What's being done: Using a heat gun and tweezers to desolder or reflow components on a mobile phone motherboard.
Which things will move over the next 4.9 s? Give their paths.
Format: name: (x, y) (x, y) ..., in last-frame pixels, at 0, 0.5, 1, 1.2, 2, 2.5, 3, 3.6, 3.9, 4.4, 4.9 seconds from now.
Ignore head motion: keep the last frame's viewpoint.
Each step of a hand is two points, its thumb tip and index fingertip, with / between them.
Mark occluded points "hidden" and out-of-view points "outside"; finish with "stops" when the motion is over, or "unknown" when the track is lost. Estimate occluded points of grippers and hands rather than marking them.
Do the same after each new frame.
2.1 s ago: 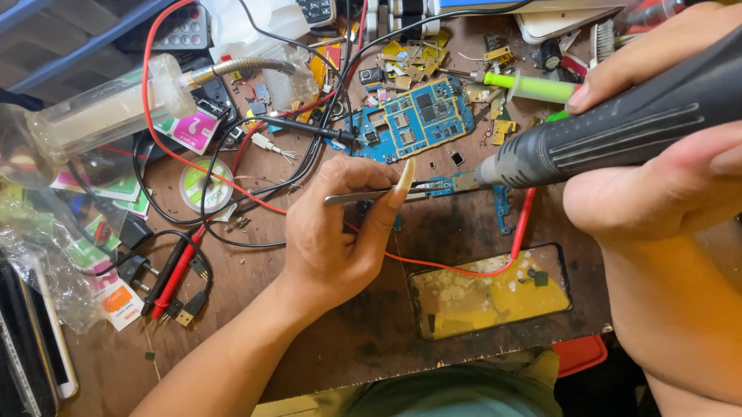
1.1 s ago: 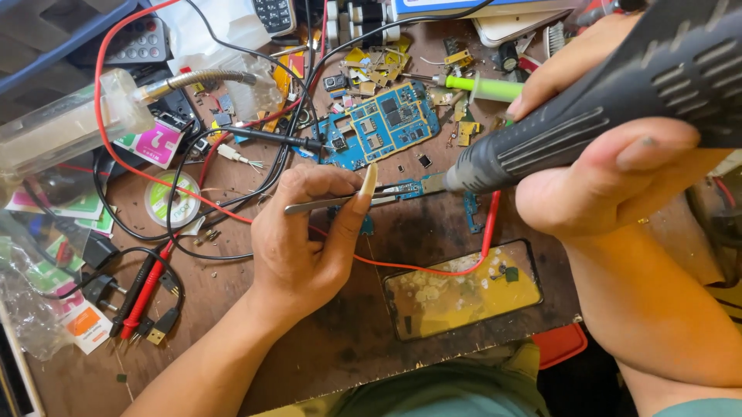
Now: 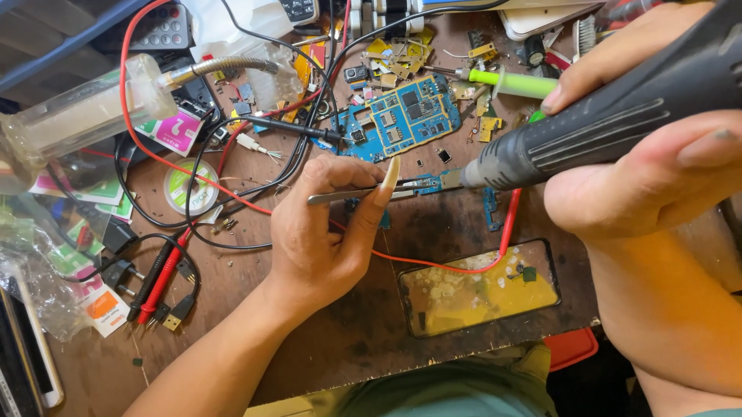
black heat gun: (609, 118) (601, 118) (588, 129) (597, 118) (596, 116) (585, 128) (590, 124) (600, 113) (597, 113) (585, 127) (606, 127)
right hand: (699, 122)/(640, 101) (720, 143)/(640, 109) (677, 168)/(623, 118) (692, 118)/(589, 121) (700, 118)/(591, 118) (670, 138)/(613, 98) (673, 176)/(623, 132) (705, 115)/(594, 114) (706, 114)/(585, 116) (684, 128)/(603, 112) (677, 165)/(633, 117)

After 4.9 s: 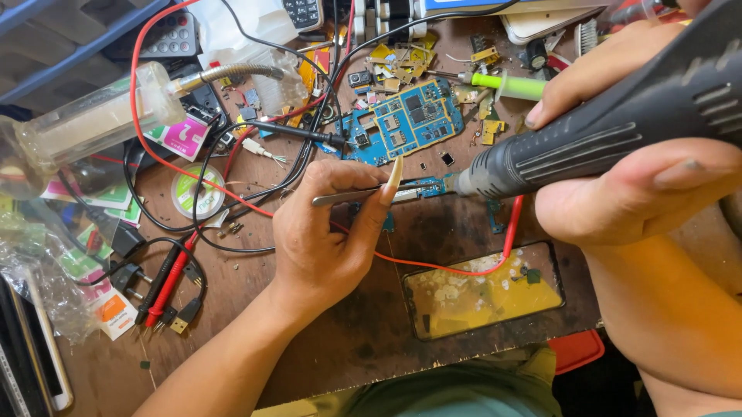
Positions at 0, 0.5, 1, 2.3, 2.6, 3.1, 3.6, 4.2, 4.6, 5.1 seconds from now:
black heat gun: (605, 130) (611, 119) (608, 127) (621, 119) (617, 113) (601, 128) (602, 122) (597, 131) (596, 135) (605, 117)
right hand: (675, 168)/(631, 121) (705, 118)/(628, 101) (651, 168)/(644, 151) (701, 123)/(662, 93) (702, 116)/(674, 104) (693, 163)/(647, 121) (678, 139)/(631, 105) (692, 128)/(622, 103) (687, 162)/(630, 113) (685, 149)/(629, 126)

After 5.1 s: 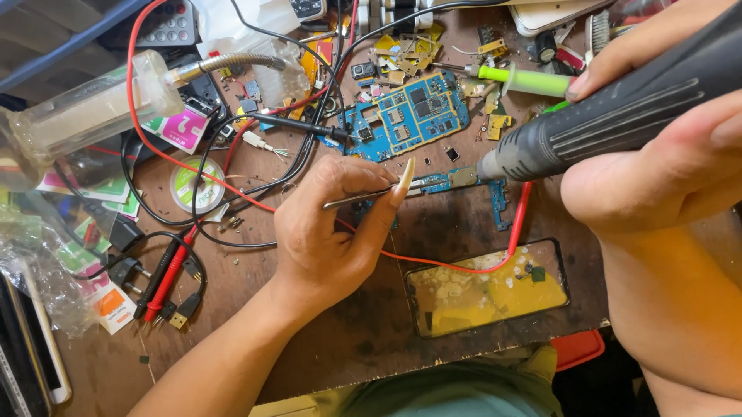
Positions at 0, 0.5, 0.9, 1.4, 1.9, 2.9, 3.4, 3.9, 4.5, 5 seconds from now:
black heat gun: (619, 110) (611, 120) (611, 112) (609, 128) (599, 125) (579, 124) (580, 128) (581, 130) stops
right hand: (706, 144)/(644, 120) (698, 151)/(665, 117) (693, 146)/(650, 119) (696, 157)/(661, 121) (698, 157)/(647, 116) (677, 156)/(632, 121) (679, 156)/(629, 121) (693, 163)/(645, 126) (693, 168)/(641, 130) (695, 176)/(647, 135)

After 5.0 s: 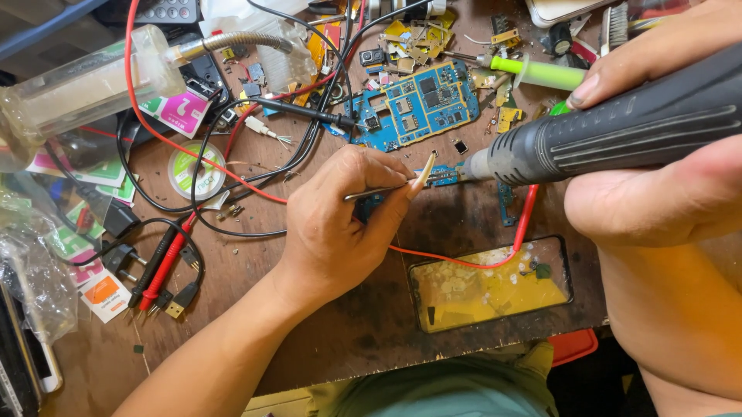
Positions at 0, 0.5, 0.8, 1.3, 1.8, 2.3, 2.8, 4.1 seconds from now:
metal tweezers: (391, 189) (400, 196) (404, 195) (402, 194) (402, 196) (403, 197) (403, 196) (381, 196)
left hand: (411, 181)/(394, 187) (420, 190)/(405, 193) (423, 190)/(408, 194) (421, 189)/(406, 195) (422, 190)/(407, 194) (424, 190)/(408, 197) (424, 191)/(408, 195) (404, 183)/(387, 193)
right hand: (740, 172)/(684, 130) (740, 168)/(684, 126) outside/(685, 130) outside/(688, 130) (741, 173)/(686, 130) (741, 173)/(688, 135) outside/(690, 135) outside/(602, 117)

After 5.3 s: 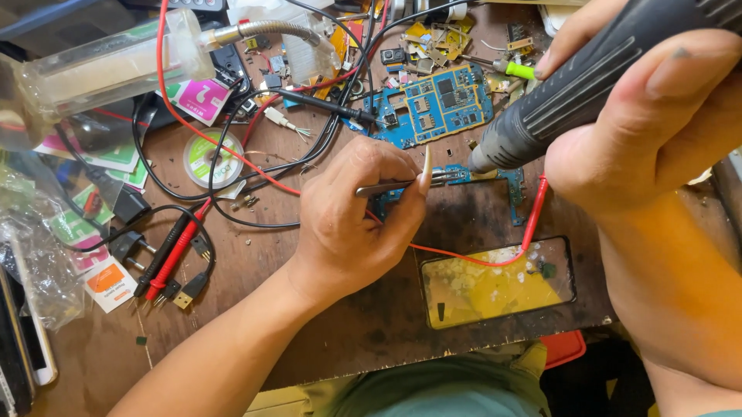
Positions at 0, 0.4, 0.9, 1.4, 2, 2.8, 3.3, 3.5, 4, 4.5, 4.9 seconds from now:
black heat gun: (574, 87) (560, 86) (554, 86) stops
right hand: (655, 60)/(652, 62) (665, 23)/(644, 41) (663, 8)/(620, 6) (659, 3)/outside (653, 17)/(636, 3) (653, 20)/(633, 17) (646, 23)/(634, 35) (644, 24)/(634, 21) (640, 26)/(631, 27) (657, 17)/(628, 8) (652, 22)/(633, 21)

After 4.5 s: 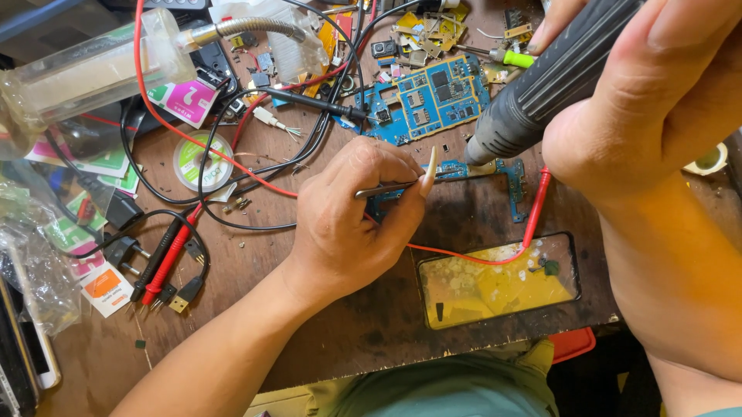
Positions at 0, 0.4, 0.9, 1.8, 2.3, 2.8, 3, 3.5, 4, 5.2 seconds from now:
right hand: outside (654, 5)/(633, 5) (647, 8)/(634, 3) (660, 1)/outside outside outside (671, 4)/outside (667, 4)/outside outside outside/(628, 12)

